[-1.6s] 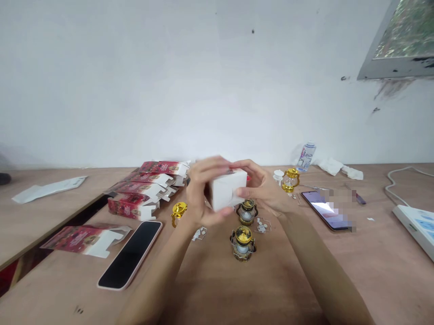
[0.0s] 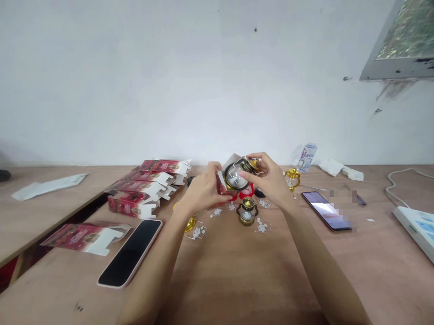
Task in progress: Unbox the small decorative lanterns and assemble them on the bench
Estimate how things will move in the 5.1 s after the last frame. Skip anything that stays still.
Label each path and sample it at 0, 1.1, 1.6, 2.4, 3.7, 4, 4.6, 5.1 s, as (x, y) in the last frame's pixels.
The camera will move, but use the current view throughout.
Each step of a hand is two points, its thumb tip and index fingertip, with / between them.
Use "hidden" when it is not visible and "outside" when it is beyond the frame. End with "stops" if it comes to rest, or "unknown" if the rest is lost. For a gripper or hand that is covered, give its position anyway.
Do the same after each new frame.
red cardboard lantern box: (227, 178) (236, 186) (241, 205) (238, 200) (220, 153) (218, 157) stops
bronze mini lantern: (247, 211) (247, 211) (247, 211) (247, 211) (247, 211) (247, 211) (247, 211) (251, 202)
left hand: (230, 196)/(221, 174) (242, 192)/(235, 155) (246, 210)/(259, 180) (245, 199)/(242, 181) (224, 148)/(221, 142) (219, 157)/(221, 148) (222, 147)/(223, 136) (235, 232)/(225, 213)
right hand: (242, 172)/(247, 159) (261, 161)/(253, 150) (247, 165)/(247, 164) (246, 176)/(236, 169) (284, 192)/(283, 183) (276, 208)/(274, 199) (261, 224)/(259, 205) (253, 203)/(255, 194)

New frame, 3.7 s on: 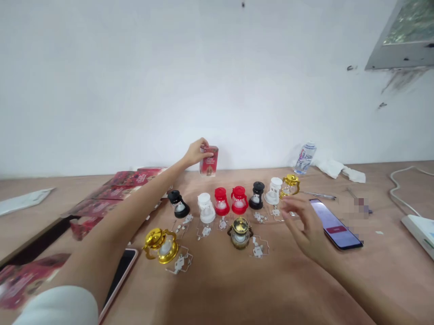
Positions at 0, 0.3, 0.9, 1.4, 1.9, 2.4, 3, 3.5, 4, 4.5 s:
red cardboard lantern box: (209, 160) (208, 163) (209, 165) (205, 170) stops
bronze mini lantern: (240, 232) (240, 232) (240, 232) (245, 226) (216, 255) (221, 245) (232, 244) (240, 259) stops
left hand: (212, 155)/(209, 147) (209, 163)/(211, 153) (210, 154)/(211, 140) (226, 271)/(212, 247) (227, 257)/(213, 230) (228, 253)/(217, 234) (234, 257)/(230, 233) (242, 271)/(243, 244) (240, 272)/(239, 248) (242, 276)/(242, 250)
right hand: (285, 215)/(284, 203) (276, 229)/(272, 218) (258, 250)/(255, 226) (247, 233)/(250, 216) (259, 244)/(253, 241) (265, 251)/(253, 250) (264, 249)/(259, 245) (258, 271)/(253, 271) (263, 281)/(263, 292) (261, 274)/(253, 274)

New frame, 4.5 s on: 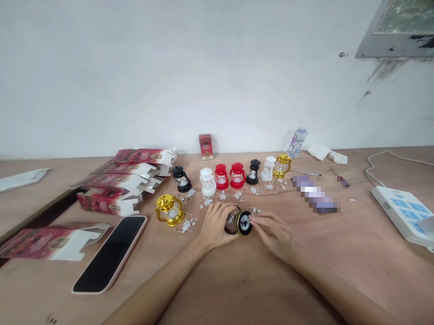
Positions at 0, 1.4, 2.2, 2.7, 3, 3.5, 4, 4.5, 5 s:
bronze mini lantern: (237, 221) (230, 214) (239, 226) (234, 218) (231, 216) (233, 217) (230, 216) stops
left hand: (239, 230)/(239, 210) (231, 221)/(230, 201) (243, 233)/(243, 210) (236, 228)/(237, 205) (232, 225)/(233, 203) (234, 226)/(235, 204) (232, 225)/(233, 204) stops
right hand: (255, 224)/(250, 221) (260, 213)/(261, 215) (250, 226)/(245, 226) (259, 210)/(257, 211) (259, 213)/(258, 213) (259, 205)/(260, 206) (238, 211)/(232, 217) (239, 215)/(232, 217) (239, 220)/(233, 219)

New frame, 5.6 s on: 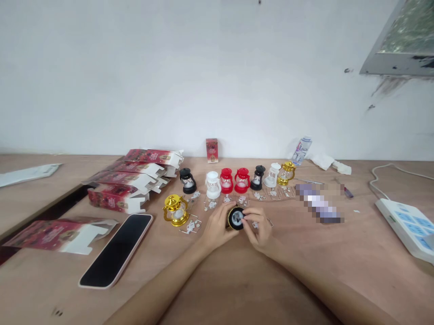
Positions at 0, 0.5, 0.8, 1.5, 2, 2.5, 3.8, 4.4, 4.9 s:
bronze mini lantern: (235, 218) (236, 215) (235, 215) (231, 214) (275, 199) (268, 204) (258, 195) (228, 209) (228, 207)
left hand: (237, 227)/(237, 205) (234, 224)/(237, 204) (233, 218)/(237, 204) (234, 222)/(250, 226) (220, 212)/(226, 200) (224, 218)/(234, 211) (225, 219)/(233, 219) (229, 215)/(238, 210) (228, 213)/(225, 200)
right hand: (245, 221)/(244, 218) (249, 215)/(247, 213) (251, 211)/(245, 206) (242, 216)/(237, 219) (268, 197)/(261, 200) (264, 199)/(259, 204) (255, 193)/(247, 196) (239, 199)/(235, 210) (273, 227)/(261, 228)

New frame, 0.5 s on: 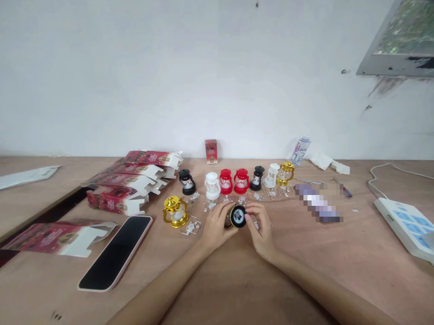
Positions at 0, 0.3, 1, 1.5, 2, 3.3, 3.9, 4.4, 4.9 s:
bronze mini lantern: (235, 216) (235, 215) (230, 215) (275, 200) (267, 204) (258, 195) (228, 210) stops
left hand: (234, 225)/(236, 205) (233, 219)/(236, 205) (233, 223)/(249, 226) (220, 213)/(226, 201) (224, 218)/(234, 212) (225, 220)/(233, 220) (229, 216)/(238, 210) (228, 214)/(225, 201) (227, 216)/(226, 201)
right hand: (249, 216)/(246, 213) (251, 211)/(244, 207) (241, 216)/(237, 220) (267, 197)/(260, 201) (264, 200)/(259, 205) (255, 193)/(246, 197) (239, 200)/(235, 210) (272, 227)/(260, 229) unknown

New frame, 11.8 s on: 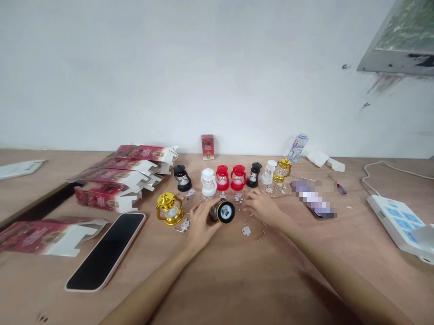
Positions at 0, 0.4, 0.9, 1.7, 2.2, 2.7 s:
right hand: (244, 208)/(243, 208) (238, 203)/(238, 205) (230, 210)/(228, 213) (253, 214)/(254, 217) (231, 210)/(227, 214) (230, 219)/(223, 210)

